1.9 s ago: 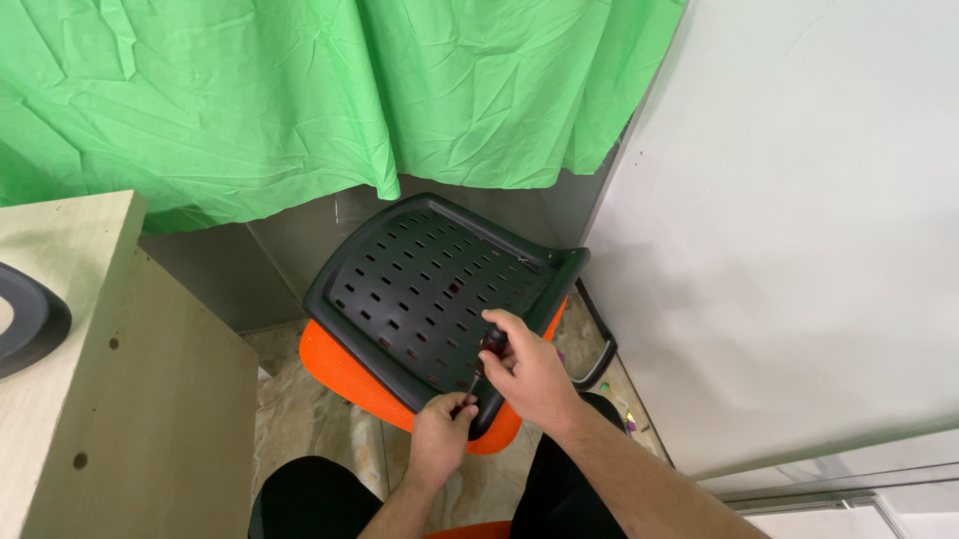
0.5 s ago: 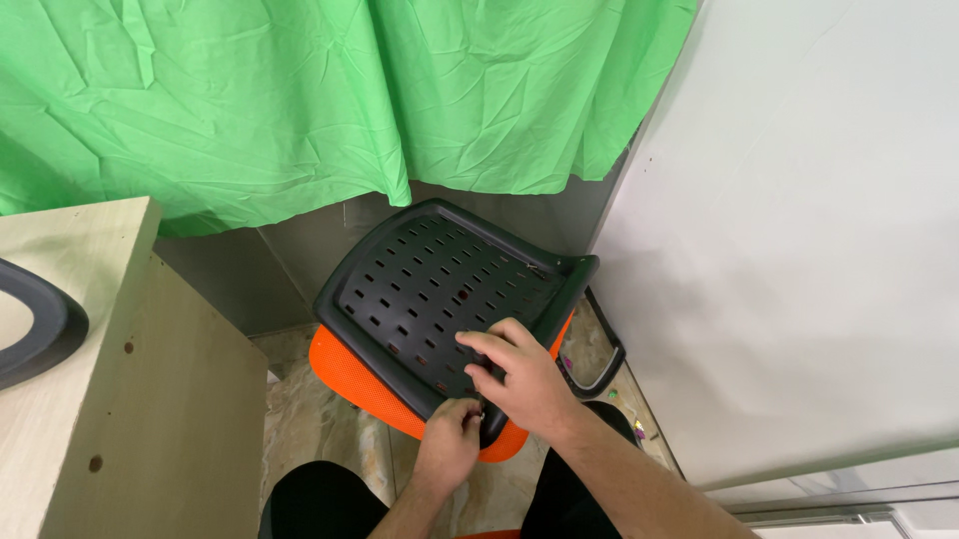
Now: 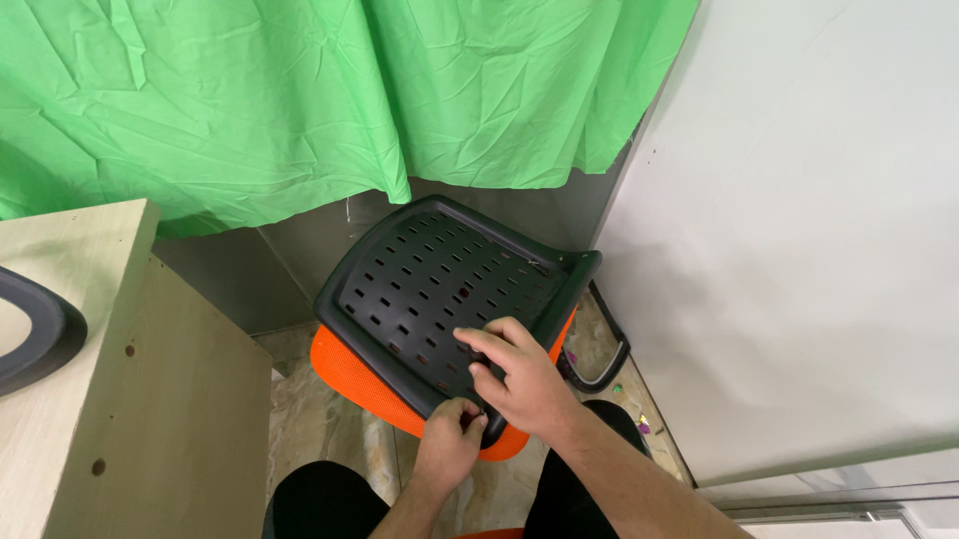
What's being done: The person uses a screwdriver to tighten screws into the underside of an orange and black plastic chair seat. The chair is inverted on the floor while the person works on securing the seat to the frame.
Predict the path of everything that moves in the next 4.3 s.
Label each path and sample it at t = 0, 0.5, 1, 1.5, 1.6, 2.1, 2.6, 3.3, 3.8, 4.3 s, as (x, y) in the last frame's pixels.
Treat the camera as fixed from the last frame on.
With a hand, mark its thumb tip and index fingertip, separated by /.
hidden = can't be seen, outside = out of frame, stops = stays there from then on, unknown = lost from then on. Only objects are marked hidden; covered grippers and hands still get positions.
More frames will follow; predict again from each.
left hand: (481, 422)/(475, 416) (495, 401)/(476, 375) (481, 381)/(481, 364) (485, 382)/(480, 363) (482, 381)/(485, 366) (485, 387)/(486, 372) (487, 385)/(480, 364) (479, 382)/(483, 363) (476, 378)/(481, 360) (482, 383)/(474, 360)

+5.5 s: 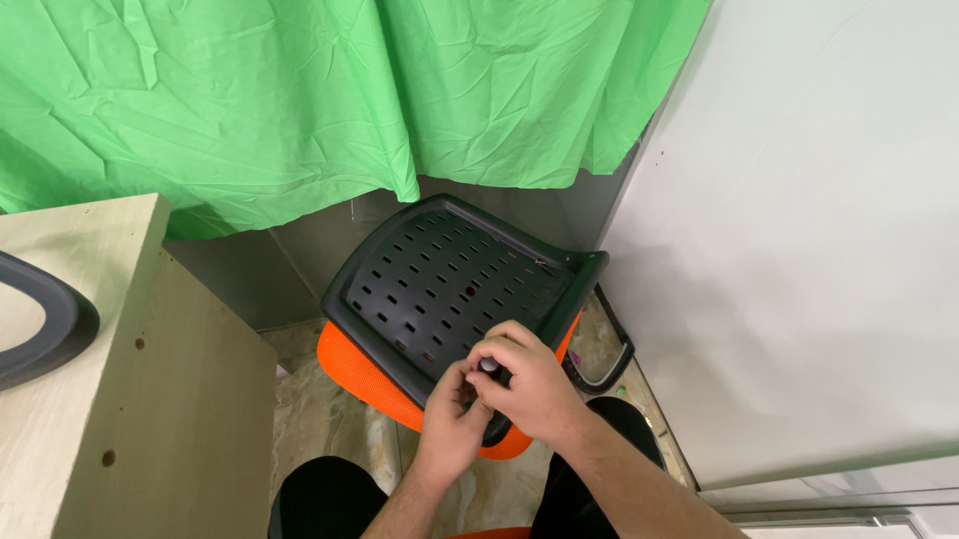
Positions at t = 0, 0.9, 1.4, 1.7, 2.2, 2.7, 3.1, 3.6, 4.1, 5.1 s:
right hand: (478, 379)/(475, 363) (474, 382)/(469, 352) (487, 367)/(467, 349) (486, 371)/(468, 351) (485, 374)/(469, 342) (476, 374)/(478, 352) (494, 363)/(475, 343) (479, 372)/(476, 351) (478, 374)/(472, 354) (482, 376)/(479, 346)

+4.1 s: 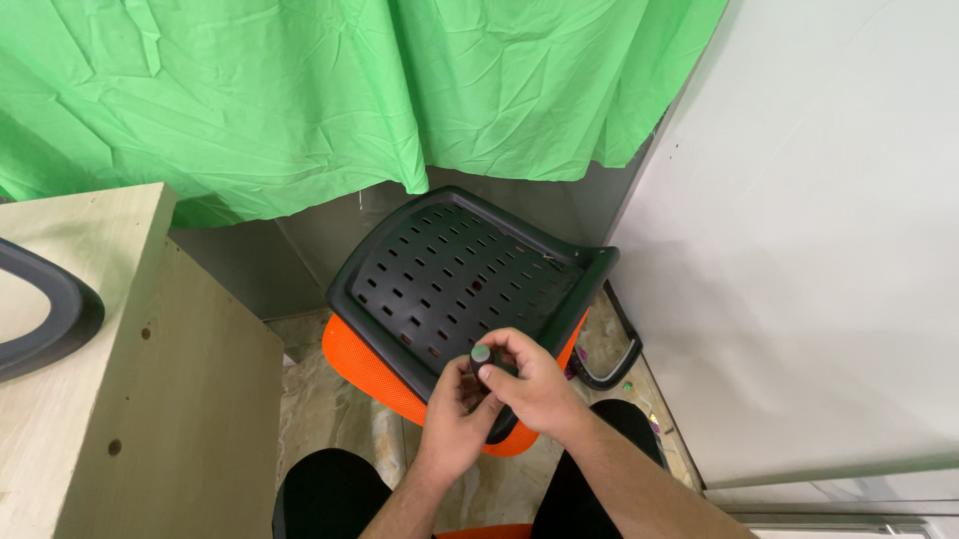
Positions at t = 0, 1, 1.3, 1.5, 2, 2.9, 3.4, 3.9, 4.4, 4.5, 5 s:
left hand: (498, 391)/(487, 364) (498, 391)/(495, 367) (498, 388)/(494, 368) (495, 391)/(486, 363) (487, 418)/(488, 403) (489, 421)/(484, 414) (485, 413)/(485, 397) (490, 417)/(492, 393) (499, 388)/(497, 367) (504, 393)/(489, 361) (498, 384)/(497, 361)

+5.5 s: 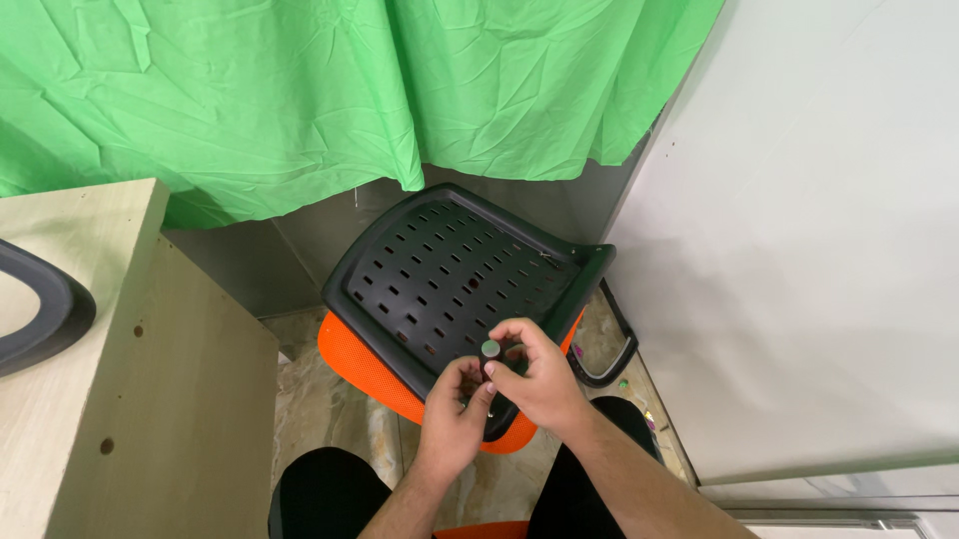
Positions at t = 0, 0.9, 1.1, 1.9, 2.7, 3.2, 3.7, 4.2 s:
dark-handled screwdriver: (490, 359) (487, 360) (484, 361) (494, 359) (504, 361) (494, 360) (517, 367) (466, 391)
left hand: (494, 383)/(488, 366) (496, 387)/(493, 363) (496, 385)/(491, 359) (500, 387)/(494, 368) (485, 423)/(492, 403) (520, 440)/(495, 406) (505, 434)/(487, 409) (432, 436)/(420, 401)
right hand: (492, 367)/(492, 339) (484, 365)/(487, 343) (489, 366)/(477, 339) (484, 369)/(488, 344) (488, 366)/(492, 344) (493, 379)/(480, 342) (492, 375)/(504, 364) (453, 407)/(450, 381)

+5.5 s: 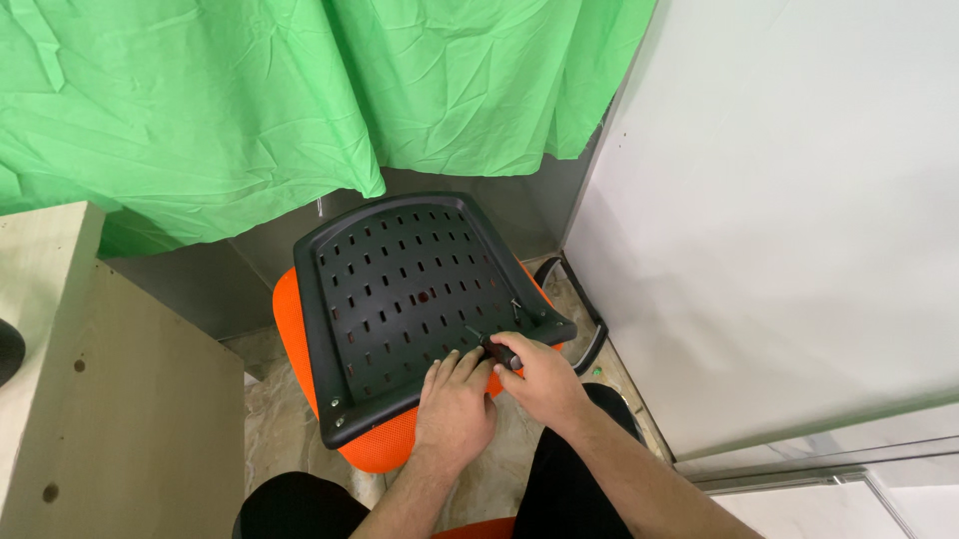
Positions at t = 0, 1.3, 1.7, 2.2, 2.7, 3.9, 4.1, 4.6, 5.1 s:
dark-handled screwdriver: (499, 352) (417, 391) (407, 402) (423, 410) (415, 412) (409, 423) (410, 423) (412, 417) (418, 412)
orange and black plastic chair seat: (411, 313) (379, 320) (390, 314) stops
left hand: (481, 397)/(487, 358) (402, 405)/(396, 377) (397, 408)/(393, 372) (407, 416)/(414, 384) (406, 417)/(411, 389) (422, 420)/(410, 398) (423, 421)/(411, 397) (420, 415)/(411, 393) (416, 416)/(414, 389)
right hand: (496, 368)/(493, 338) (429, 404)/(414, 375) (458, 391)/(443, 367) (463, 387)/(449, 368) (451, 390)/(451, 381) (458, 435)/(449, 431) (458, 433)/(447, 428) (469, 409)/(461, 402) (468, 412)/(465, 407)

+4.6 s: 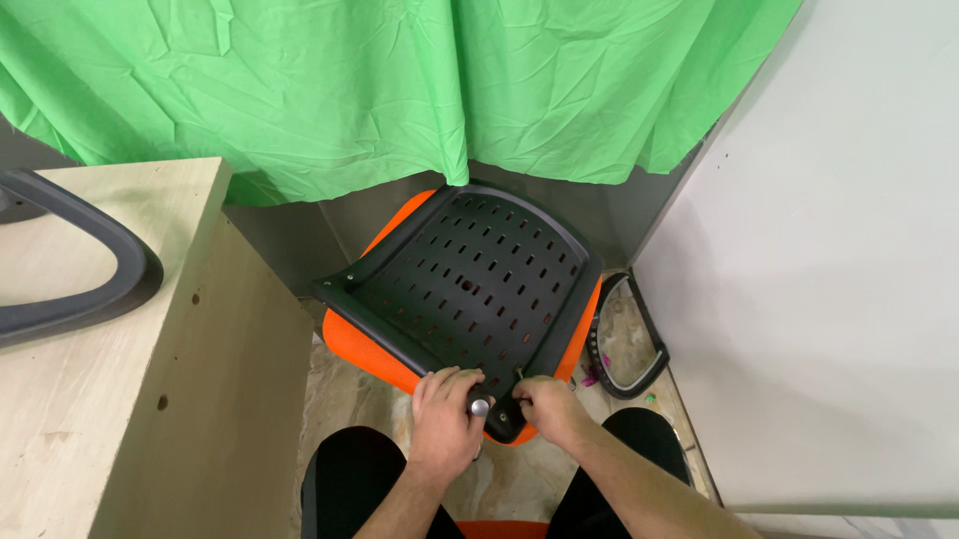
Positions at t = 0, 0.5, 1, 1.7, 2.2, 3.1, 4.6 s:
dark-handled screwdriver: (478, 401) (484, 397) (492, 397) (490, 393) (501, 391) (560, 349) (568, 348)
left hand: (486, 401)/(479, 378) (482, 401)/(483, 375) (487, 402)/(490, 376) (490, 399)/(491, 373) (489, 398)/(494, 371) (523, 398)/(508, 395) (507, 402)/(508, 401)
right hand: (526, 404)/(518, 395) (524, 407)/(521, 401) (525, 402)/(521, 388) (522, 394)/(530, 386) (519, 401)/(532, 402) (552, 354)/(558, 341) (559, 353)/(574, 321)

